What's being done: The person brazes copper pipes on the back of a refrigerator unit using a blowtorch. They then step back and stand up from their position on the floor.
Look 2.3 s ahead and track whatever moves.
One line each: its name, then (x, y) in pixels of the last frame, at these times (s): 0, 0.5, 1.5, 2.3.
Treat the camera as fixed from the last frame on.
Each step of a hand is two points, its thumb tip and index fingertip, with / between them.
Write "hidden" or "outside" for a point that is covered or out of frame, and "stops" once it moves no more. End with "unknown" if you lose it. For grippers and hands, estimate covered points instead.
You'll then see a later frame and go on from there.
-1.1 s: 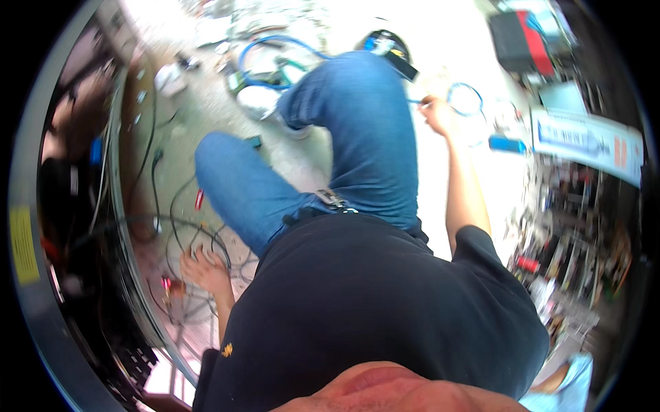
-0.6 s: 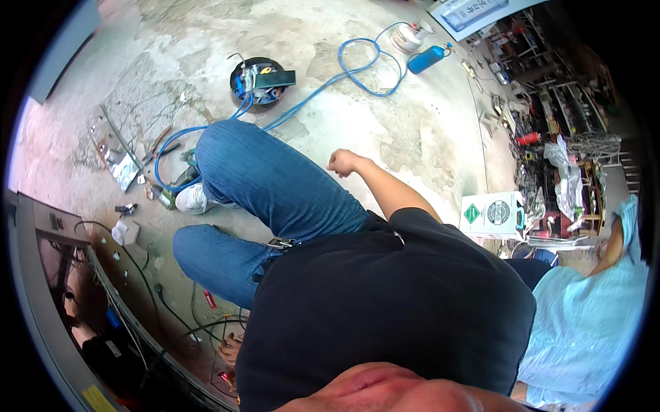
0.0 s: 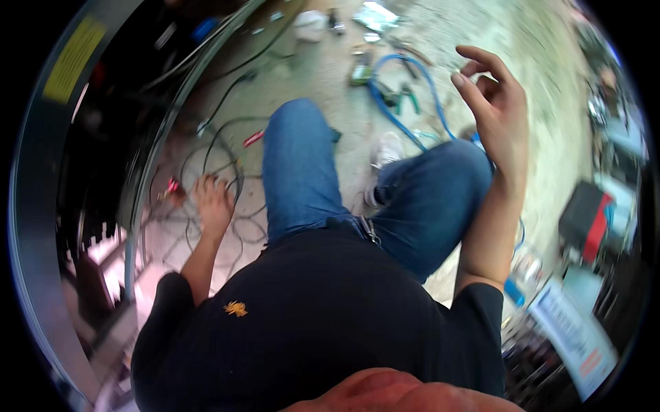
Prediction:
white power strip with grey cord: hidden (276, 178) (283, 261) (291, 305)
left hand: (226, 192)/(223, 181) (224, 201)/(221, 192) (348, 286)/(330, 287) (366, 285)/(337, 278)
right hand: (452, 82)/(454, 57) (317, 104)/(305, 94) (307, 220)/(276, 221) (286, 240)/(281, 238)

